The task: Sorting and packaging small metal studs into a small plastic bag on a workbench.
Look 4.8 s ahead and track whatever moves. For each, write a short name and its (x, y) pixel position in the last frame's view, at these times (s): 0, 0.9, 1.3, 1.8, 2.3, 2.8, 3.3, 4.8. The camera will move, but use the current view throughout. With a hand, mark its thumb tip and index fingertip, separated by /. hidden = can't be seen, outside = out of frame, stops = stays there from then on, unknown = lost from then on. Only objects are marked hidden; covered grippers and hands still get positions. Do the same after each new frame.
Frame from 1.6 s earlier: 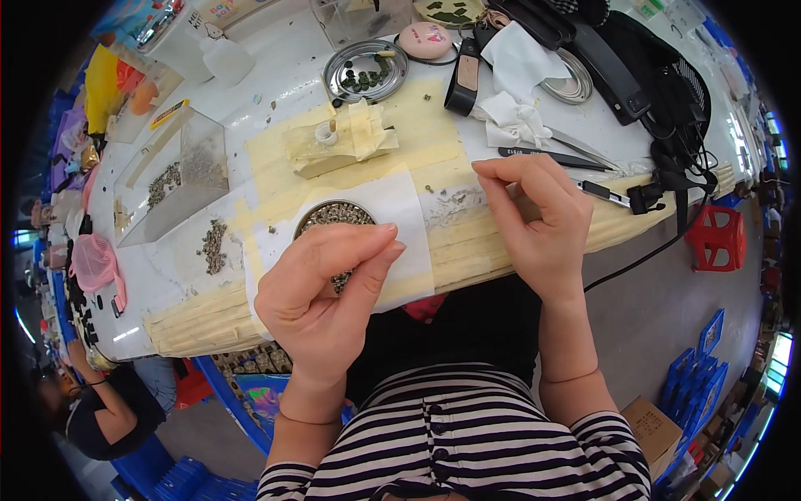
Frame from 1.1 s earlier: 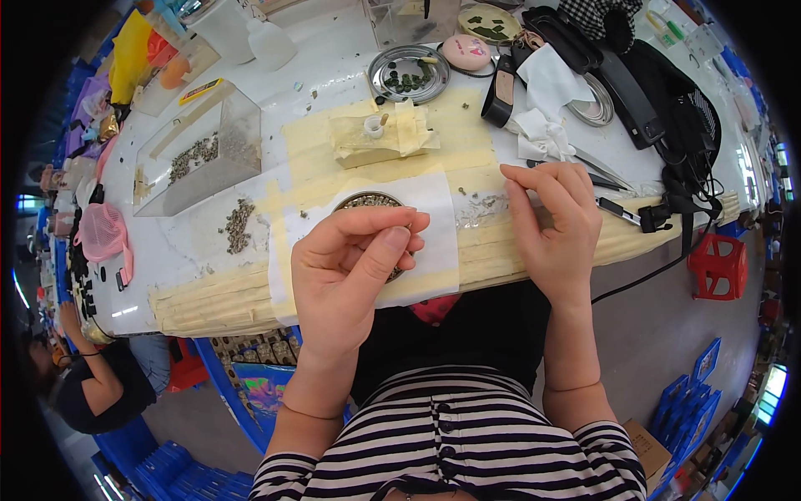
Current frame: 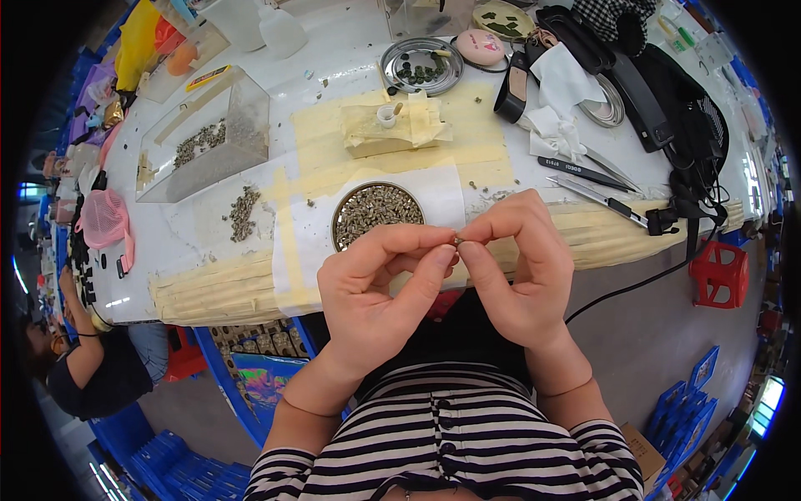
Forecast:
silver and black utility knife: (602, 199) (602, 199) (602, 199) (602, 199) (602, 199) (602, 199) (602, 199) (457, 174)
small metal stud: (457, 242) (455, 241) (449, 233) (452, 238) (453, 250) (458, 252) (448, 266) (404, 199)
left hand: (442, 258)/(443, 232) (441, 258)/(441, 237) (439, 252)/(442, 223) (435, 253)/(442, 229) (439, 255)/(448, 235) (443, 260)/(445, 244) (431, 275)/(431, 264) (393, 198)/(395, 196)
right hand: (461, 245)/(471, 239) (461, 242)/(468, 235) (459, 241)/(458, 224) (463, 252)/(466, 238) (456, 259)/(463, 249) (462, 256)/(471, 252) (459, 272)/(468, 264) (426, 204)/(483, 162)

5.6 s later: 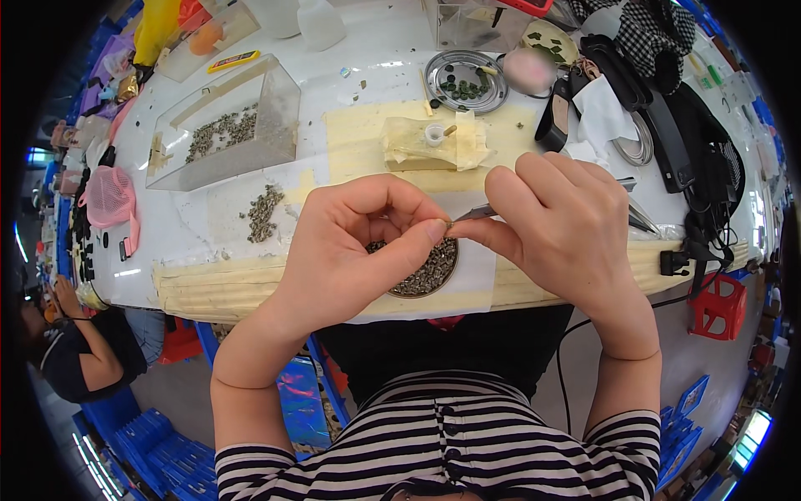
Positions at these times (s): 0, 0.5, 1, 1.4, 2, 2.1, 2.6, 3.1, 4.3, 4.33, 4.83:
silver and black utility knife: (486, 212) (486, 212) (482, 216) (479, 221) (482, 209) (470, 204) (457, 216) (458, 217) hidden hidden hidden
small metal stud: (448, 224) (449, 224) (450, 226) (449, 229) (437, 209) stops
left hand: (437, 229)/(439, 223) (435, 231)/(437, 225) (436, 236)/(436, 227) (438, 235)/(440, 229) (423, 205)/(425, 210) stops
right hand: (464, 225)/(516, 208) (465, 225)/(516, 208) (465, 229)/(513, 210) (463, 232)/(508, 212) (472, 228)/(477, 177) (475, 222)/(455, 164) (483, 224)/(436, 177) (482, 225)/(432, 180) (488, 221)/(437, 185) stops

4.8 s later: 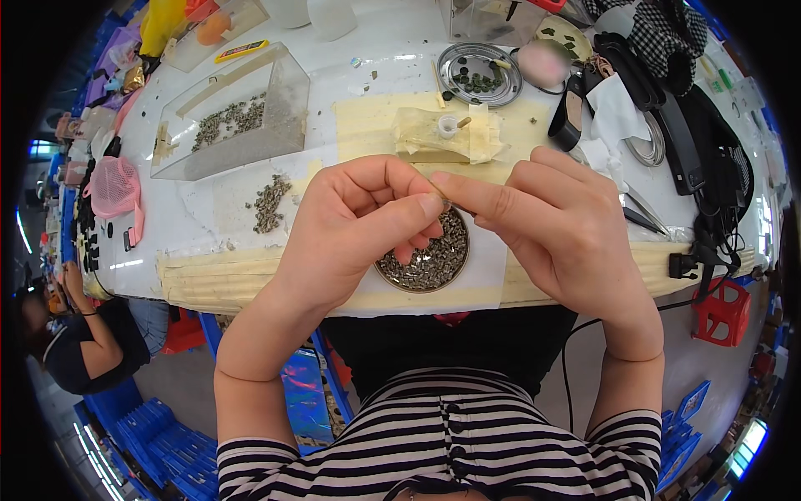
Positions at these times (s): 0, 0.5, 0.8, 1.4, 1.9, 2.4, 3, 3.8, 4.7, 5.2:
silver and black utility knife: hidden hidden hidden hidden hidden hidden hidden (516, 270) (575, 196) (613, 213)
small metal stud: (446, 203) (447, 204) (447, 205) (447, 206) (448, 207) (449, 207) (451, 209) (446, 199) (472, 222) (439, 221)
right hand: (496, 218)/(449, 179) (493, 221)/(449, 179) (495, 220)/(445, 179) (494, 222)/(445, 179) (493, 222)/(445, 180) (493, 224)/(448, 182) (500, 219)/(451, 178) (486, 234)/(504, 216) (524, 193)/(533, 178) (602, 209)/(610, 200)

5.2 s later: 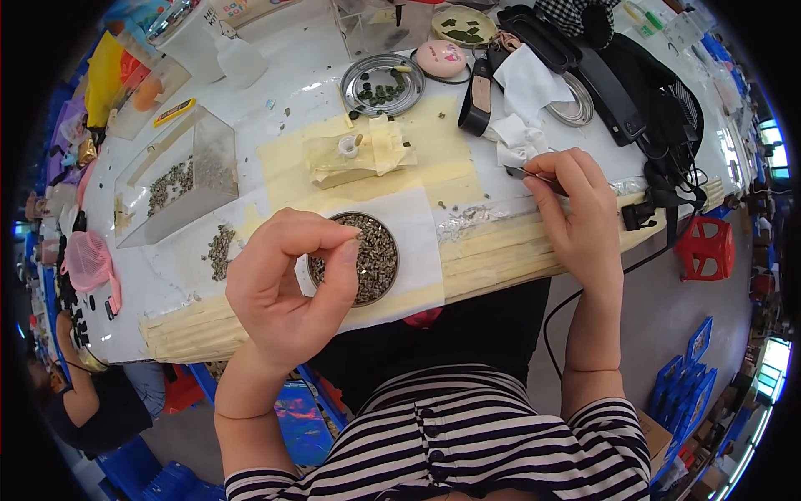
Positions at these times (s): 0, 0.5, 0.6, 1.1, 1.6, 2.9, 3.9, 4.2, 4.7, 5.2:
silver and black utility knife: (547, 183) (544, 206) stops
small metal stud: (359, 235) (356, 259) (356, 264) (357, 259) (355, 257) (372, 255) (373, 250) stops
left hand: (344, 248)/(341, 236) (347, 270)/(340, 257) (348, 276)/(341, 263) (347, 268)/(345, 255) (343, 265)/(345, 254) (346, 263)/(362, 261) (358, 264)/(358, 250) (367, 265)/(363, 250) (368, 267)/(361, 245) (360, 264)/(355, 246)
right hand: (533, 182)/(539, 171) (486, 221)/(494, 212) (482, 220)/(491, 214) (482, 215)/(493, 204) (482, 192)/(489, 189) (387, 255)/(382, 239) (388, 249)/(376, 236) (385, 247)/(374, 234) stops

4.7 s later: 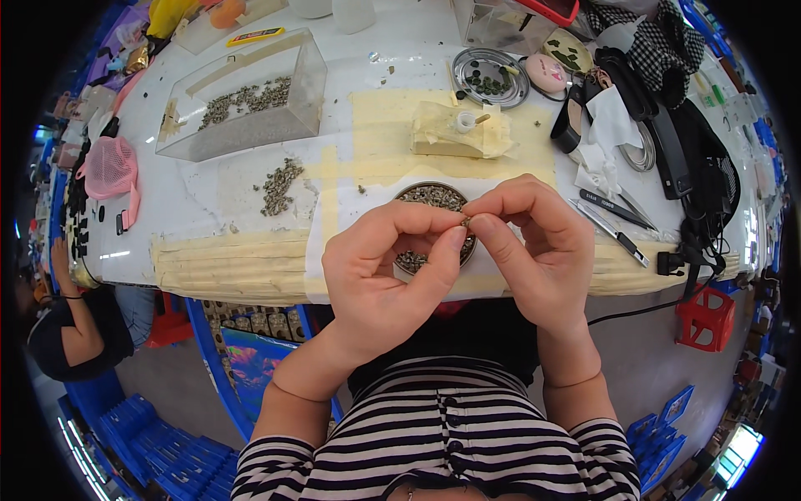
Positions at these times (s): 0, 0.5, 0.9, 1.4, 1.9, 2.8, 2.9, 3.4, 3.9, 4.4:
right hand: (473, 224)/(471, 210) (473, 225)/(466, 207) (473, 229)/(466, 207) (474, 233)/(470, 213) (473, 234)/(473, 215) (474, 222)/(477, 217) (473, 221)/(477, 216) (480, 214)/(487, 214) (473, 219)/(478, 217) (465, 222)/(472, 215)

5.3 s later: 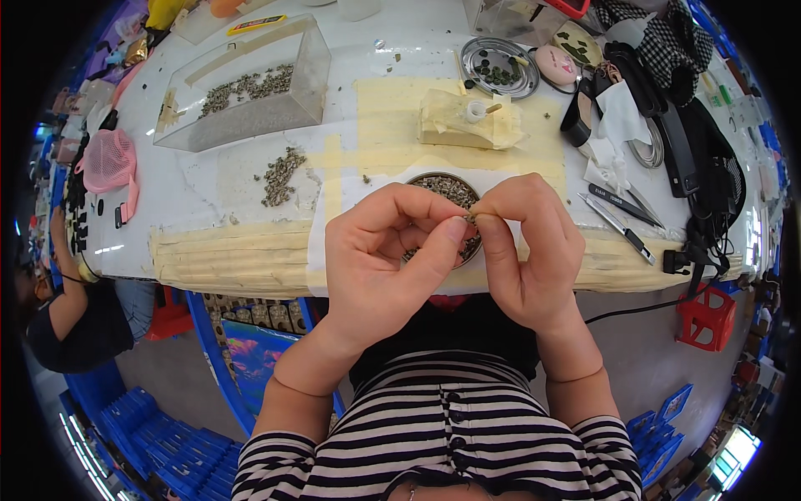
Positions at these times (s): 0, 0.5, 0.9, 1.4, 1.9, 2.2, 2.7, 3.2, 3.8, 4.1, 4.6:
small metal stud: (471, 218) (455, 204) (444, 190) (467, 221) (473, 235) (473, 238) (469, 245) (466, 245) (468, 238) (468, 232) (480, 234)
left hand: (452, 230)/(456, 215) (444, 218)/(448, 202) (424, 201)/(442, 185) (446, 219)/(456, 215) (454, 234)/(458, 239) (456, 244)/(460, 242) (462, 248)/(461, 245) (458, 249)/(455, 248) (457, 246)/(456, 243) (454, 232)/(458, 230) (466, 236)/(473, 233)
right hand: (471, 213)/(482, 211) (475, 244)/(488, 236) (461, 255)/(472, 248) (485, 215)/(492, 213) (482, 230)/(489, 220) (484, 234)/(494, 227) (483, 244)/(486, 229) (482, 245)/(485, 230) (487, 238)/(488, 223) (482, 238)/(480, 222) (485, 239)/(480, 218)

